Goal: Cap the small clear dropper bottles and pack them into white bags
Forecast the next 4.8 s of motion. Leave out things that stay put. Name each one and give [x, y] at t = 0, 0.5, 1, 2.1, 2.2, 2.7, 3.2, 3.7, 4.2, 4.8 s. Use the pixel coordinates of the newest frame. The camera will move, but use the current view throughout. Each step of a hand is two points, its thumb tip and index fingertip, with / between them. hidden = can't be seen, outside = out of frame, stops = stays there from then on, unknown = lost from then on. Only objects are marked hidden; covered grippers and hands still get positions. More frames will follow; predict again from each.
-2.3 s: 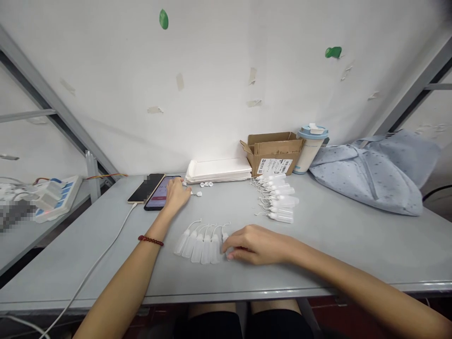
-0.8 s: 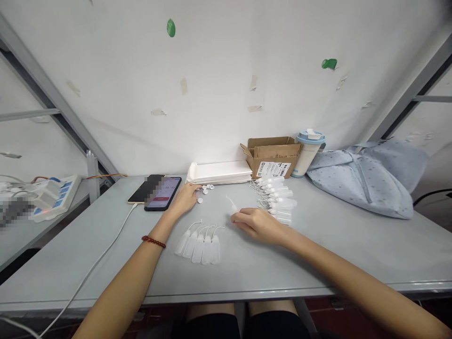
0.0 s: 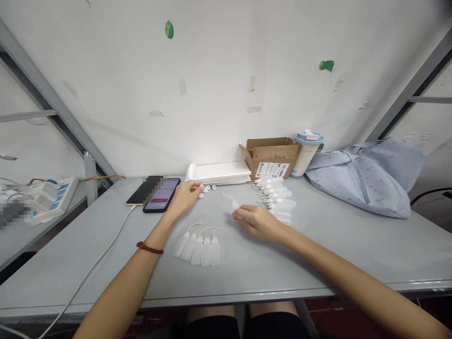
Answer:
small white bottle cap: [201, 186] [228, 201] [231, 205] stops
left hand: [204, 187]/[203, 187] [232, 203]/[232, 206] [235, 208]/[234, 208] [239, 207]/[236, 207] [239, 208]/[238, 207] [237, 203]/[235, 216] [238, 206]/[238, 207] [235, 199]/[233, 214] [237, 205]/[235, 207] [238, 202]/[231, 216]
right hand: [239, 219]/[235, 222] [243, 221]/[233, 224] [245, 206]/[238, 212] [245, 200]/[245, 201] [245, 200]/[245, 201] [245, 200]/[245, 202] [245, 198]/[246, 201] [244, 205]/[238, 202] [245, 201]/[243, 208] [244, 203]/[237, 201]

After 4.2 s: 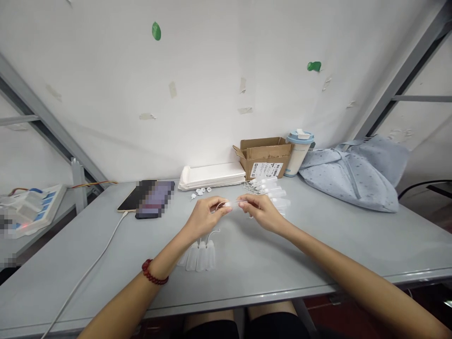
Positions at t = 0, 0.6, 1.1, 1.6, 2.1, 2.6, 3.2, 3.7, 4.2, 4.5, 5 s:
small clear dropper bottle: [235, 203] [235, 205] [241, 193] [270, 180] [270, 181] hidden hidden hidden hidden hidden hidden
small clear dropper bottle: [210, 257] [210, 257] [210, 257] [210, 257] [210, 257] [210, 257] [213, 254] [228, 214] [229, 216] [232, 215] [235, 217]
small white bottle cap: [227, 204] [229, 206] [234, 194] [263, 181] [263, 182] hidden hidden hidden hidden hidden hidden
small white bottle cap: [194, 196] [194, 196] [194, 196] [194, 195] [196, 202] [202, 205] [211, 207] [215, 206] [221, 210] [222, 211] [225, 217]
left hand: [232, 207]/[230, 209] [232, 204]/[226, 219] [226, 199]/[224, 207] [196, 191]/[198, 195] [193, 198]/[195, 197] [204, 207]/[204, 207] [214, 208]/[210, 210] [220, 208]/[217, 206] [226, 217]/[228, 210] [228, 216]/[229, 213] [231, 221]/[229, 223]
right hand: [239, 202]/[238, 209] [239, 204]/[232, 203] [248, 193]/[242, 192] [275, 180]/[272, 180] [276, 180]/[277, 179] [234, 225]/[229, 222] [218, 269]/[210, 258] [228, 230]/[226, 225] [234, 227]/[236, 227] [240, 221]/[240, 217] [239, 219]/[242, 216]

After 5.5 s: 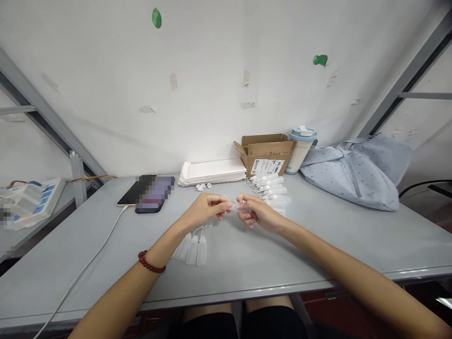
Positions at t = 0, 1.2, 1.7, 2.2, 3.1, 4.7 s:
right hand: [240, 207]/[243, 205] [241, 206]/[246, 204] [241, 203]/[246, 203] [237, 203]/[239, 201] [239, 197]/[239, 204] [238, 197]/[249, 207]

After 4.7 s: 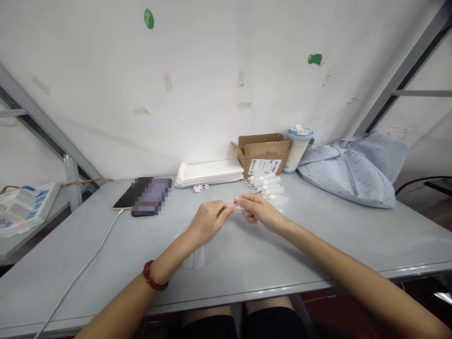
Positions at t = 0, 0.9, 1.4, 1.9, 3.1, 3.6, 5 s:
small clear dropper bottle: [239, 208] [263, 169] [265, 169] hidden hidden hidden hidden
small clear dropper bottle: [198, 257] [198, 257] [198, 257] [198, 257] [218, 214] [221, 212] [228, 208]
small white bottle cap: [232, 208] [257, 171] [259, 173] hidden hidden hidden hidden
small white bottle cap: hidden hidden [198, 189] [198, 191] [205, 197] [212, 203] [222, 206]
left hand: [234, 207]/[226, 219] [196, 193]/[199, 192] [196, 193]/[201, 188] [196, 194]/[202, 191] [209, 197]/[206, 199] [221, 207]/[221, 202] [225, 207]/[224, 212]
right hand: [234, 198]/[246, 208] [265, 168]/[260, 166] [272, 168]/[262, 168] [225, 228]/[217, 221] [220, 231]/[217, 226] [226, 225]/[220, 225] [236, 210]/[234, 212]

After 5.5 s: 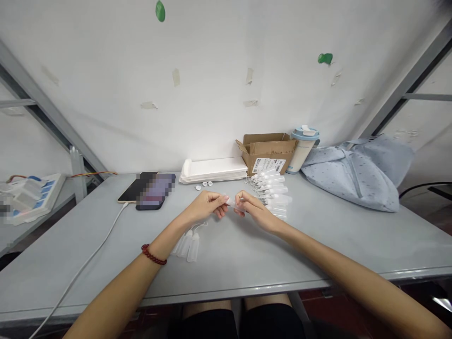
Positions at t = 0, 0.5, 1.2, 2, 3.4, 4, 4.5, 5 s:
right hand: [240, 204]/[241, 206] [239, 205]/[240, 206] [240, 205]/[240, 206] [240, 206]/[239, 206] [235, 202]/[236, 199] [236, 201]/[239, 204] [235, 200]/[239, 204] [236, 200]/[234, 200]

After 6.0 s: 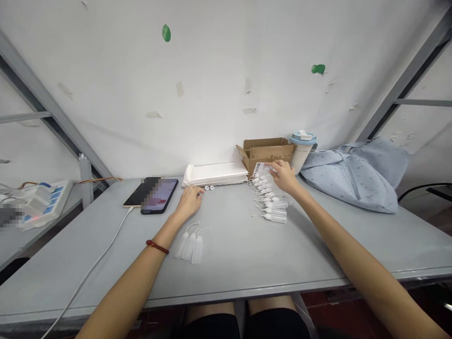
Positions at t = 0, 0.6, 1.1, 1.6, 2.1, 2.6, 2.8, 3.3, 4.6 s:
small clear dropper bottle: [197, 250] [196, 251] [213, 235] [233, 205] [230, 207] [232, 205] [233, 206] stops
small white bottle cap: [201, 191] [202, 195] [205, 195] [216, 199] [223, 197] [226, 201] [227, 203] [231, 202] [231, 203]
left hand: [199, 195]/[205, 193] [200, 197]/[205, 196] [206, 196]/[206, 193] [221, 199]/[219, 200] [226, 197]/[229, 198] [229, 200]/[226, 209] [230, 202]/[226, 212] [231, 202]/[232, 207] [233, 201]/[228, 214]
right hand: [271, 170]/[265, 165] [206, 277]/[195, 254] [213, 251]/[210, 244] [231, 215]/[229, 210] [232, 215]/[238, 211] [235, 205]/[240, 205] [235, 206]/[240, 205] [237, 202]/[241, 204] [237, 199]/[242, 204]

